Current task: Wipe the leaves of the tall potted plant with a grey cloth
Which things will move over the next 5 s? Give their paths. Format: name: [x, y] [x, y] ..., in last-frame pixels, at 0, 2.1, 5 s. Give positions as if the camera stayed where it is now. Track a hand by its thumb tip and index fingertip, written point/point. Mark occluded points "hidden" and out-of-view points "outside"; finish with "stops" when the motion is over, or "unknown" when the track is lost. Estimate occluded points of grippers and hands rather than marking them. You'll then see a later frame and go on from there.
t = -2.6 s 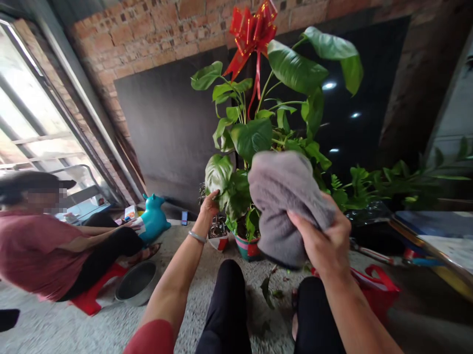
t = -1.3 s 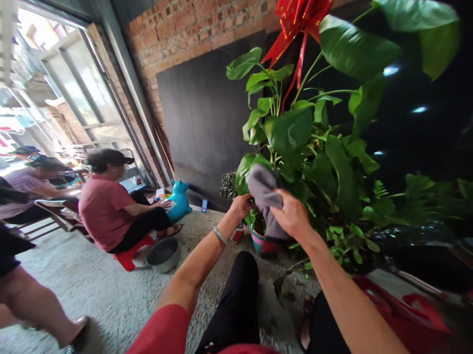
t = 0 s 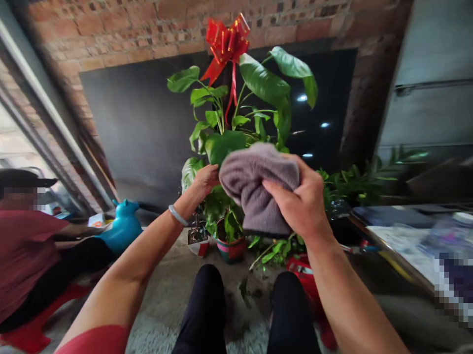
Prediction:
grey cloth: [259, 187] [300, 245] hidden
left hand: [223, 166]/[220, 165] [254, 183]/[250, 188] [230, 202]/[230, 205]
right hand: [265, 179]/[263, 163] [302, 224]/[304, 212] unknown

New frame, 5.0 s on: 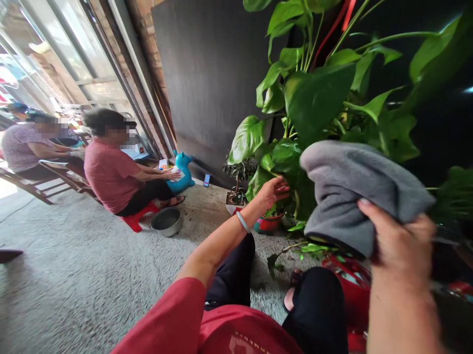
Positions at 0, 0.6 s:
left hand: [283, 177]/[282, 180] [299, 201]/[296, 199]

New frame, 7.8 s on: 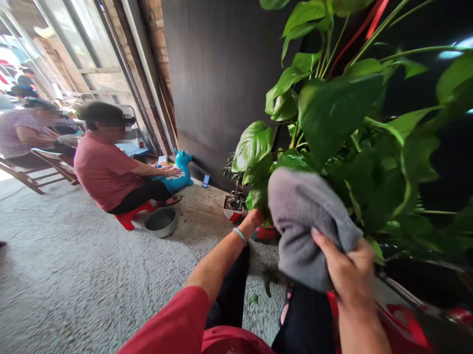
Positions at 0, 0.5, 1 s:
grey cloth: [309, 226] [307, 264] [284, 293]
right hand: [306, 226]/[309, 220] [300, 238]/[298, 231] [287, 276]/[290, 275]

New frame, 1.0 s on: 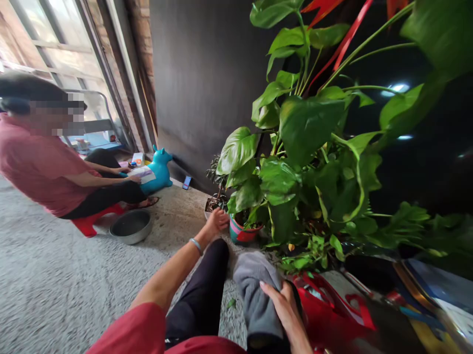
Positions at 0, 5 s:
grey cloth: [260, 295] [429, 291]
left hand: [222, 204]/[225, 208] [274, 245]/[271, 242]
right hand: [264, 277]/[266, 277] [425, 261]/[427, 249]

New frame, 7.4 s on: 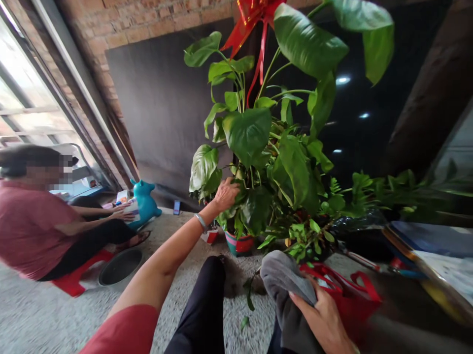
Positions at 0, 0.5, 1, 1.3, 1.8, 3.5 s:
grey cloth: [290, 297] [295, 308] [298, 312] [289, 226] [280, 235] [274, 315]
left hand: [236, 196]/[238, 194] [246, 183]/[252, 185] [248, 183]/[245, 184] [246, 185]/[241, 188] [239, 191]/[237, 193] [235, 194]/[228, 200]
right hand: [296, 288]/[295, 277] [301, 296]/[299, 280] [303, 297]/[300, 283] [291, 223]/[293, 210] [278, 227]/[280, 216] [272, 294]/[270, 282]

